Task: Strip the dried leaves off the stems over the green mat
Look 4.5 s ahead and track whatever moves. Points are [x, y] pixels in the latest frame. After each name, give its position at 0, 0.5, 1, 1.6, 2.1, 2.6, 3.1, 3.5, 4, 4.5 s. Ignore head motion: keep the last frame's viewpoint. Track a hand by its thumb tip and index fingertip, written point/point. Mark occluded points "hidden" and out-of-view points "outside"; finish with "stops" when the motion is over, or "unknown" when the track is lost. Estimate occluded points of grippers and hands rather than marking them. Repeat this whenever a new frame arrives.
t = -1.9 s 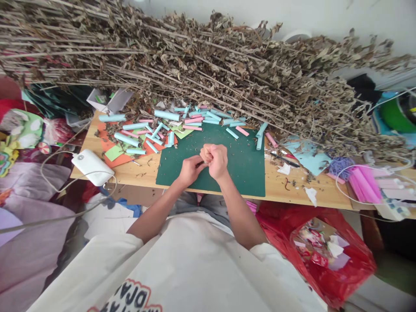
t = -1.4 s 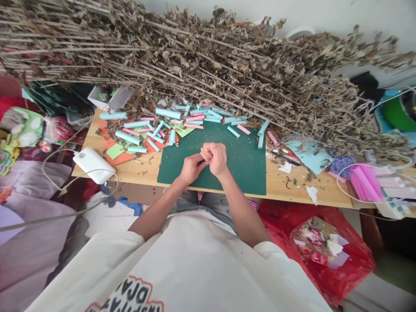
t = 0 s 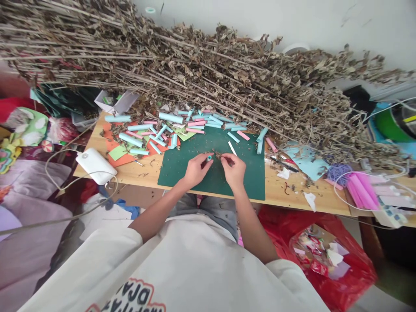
left hand: [212, 161]/[214, 155] [215, 161]/[216, 160] [216, 163]/[216, 156] [213, 166]/[217, 159] [214, 167]/[217, 163] [215, 168]/[217, 163] [214, 167]/[217, 162] [214, 167]/[217, 162] [214, 167]/[216, 163] [214, 167]/[215, 166]
right hand: [223, 157]/[220, 157] [220, 161]/[219, 157] [228, 158]/[228, 157] [216, 166]/[212, 164] [217, 164]/[212, 159] [220, 165]/[214, 164] [216, 165]/[213, 165] [219, 165]/[216, 161] [212, 165]/[216, 156] [214, 164]/[213, 162]

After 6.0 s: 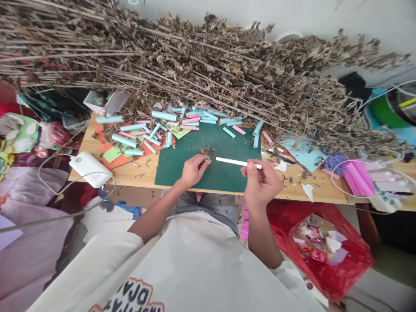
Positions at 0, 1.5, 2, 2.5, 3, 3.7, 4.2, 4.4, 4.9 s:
thin white rod: [239, 163] [213, 156] [209, 159] [208, 160] hidden hidden hidden hidden hidden
right hand: [249, 165]/[248, 163] [215, 154]/[211, 156] [224, 143]/[217, 159] [222, 140]/[220, 159] [219, 141]/[218, 159] [212, 146]/[217, 163] [214, 144]/[218, 161] [217, 143]/[220, 161] [212, 143]/[216, 160]

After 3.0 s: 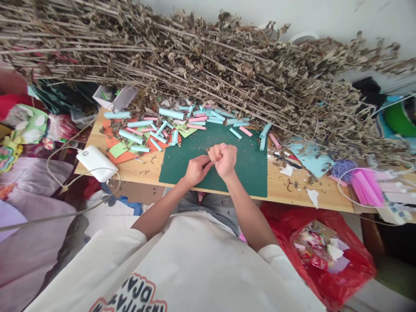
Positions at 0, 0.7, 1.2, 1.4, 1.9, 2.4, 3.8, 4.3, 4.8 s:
light blue paper tube: hidden hidden hidden hidden hidden [211, 163] [204, 153] [200, 150] [206, 150]
left hand: [214, 164]/[213, 165] [214, 164]/[213, 166] [214, 164]/[213, 166] [215, 164]/[214, 165] [213, 164]/[211, 162] [204, 154]/[209, 151] [208, 155]/[209, 154] [201, 152]/[205, 150] [207, 152]/[211, 149]
right hand: [227, 142]/[225, 161] [220, 147]/[223, 164] [222, 145]/[225, 162] [226, 144]/[227, 162] [220, 144]/[222, 161] [222, 144]/[223, 161] [248, 135]/[246, 144] [227, 148]/[223, 139] [224, 151]/[219, 148]

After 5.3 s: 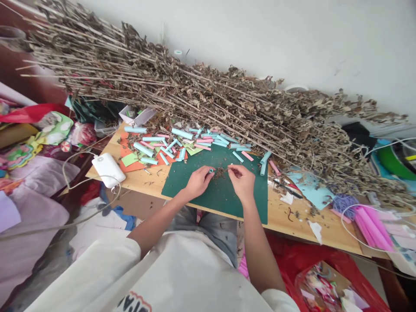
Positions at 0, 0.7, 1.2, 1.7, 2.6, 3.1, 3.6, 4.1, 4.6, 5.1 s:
right hand: [230, 168]/[228, 167] [217, 172]/[213, 168] [216, 171]/[216, 164] [217, 173]/[214, 173] [219, 173]/[216, 173] [217, 170]/[216, 171] [217, 170]/[217, 170] [216, 170]/[216, 169] [215, 172]/[213, 169] [217, 167]/[214, 167]

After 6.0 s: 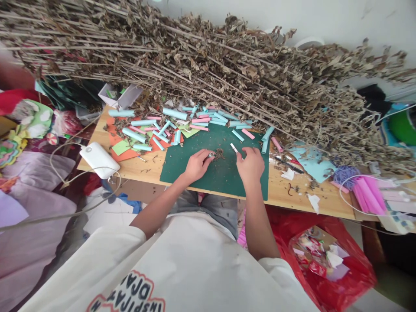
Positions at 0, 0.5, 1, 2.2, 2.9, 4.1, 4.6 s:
thin white rod: [237, 152] [240, 147] [227, 151] [222, 150] [213, 150] [214, 149] [245, 141]
right hand: [237, 153]/[238, 151] [236, 150]/[237, 148] [221, 153]/[220, 152] [218, 152]/[216, 151] [212, 153]/[209, 153] [212, 153]/[208, 152] [241, 146]/[242, 150]

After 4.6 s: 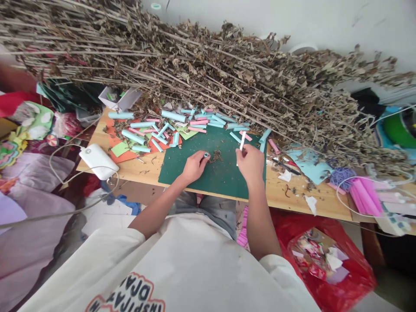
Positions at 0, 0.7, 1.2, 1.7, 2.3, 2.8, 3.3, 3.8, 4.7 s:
thin white rod: [242, 142] [235, 154] stops
right hand: [239, 148]/[240, 152] [219, 152]/[218, 149] [224, 150]/[224, 148] [218, 152]/[218, 151] [208, 159]/[207, 156] [212, 155]/[208, 155] [212, 157]/[210, 151] [212, 158]/[206, 157] [211, 158]/[207, 159]

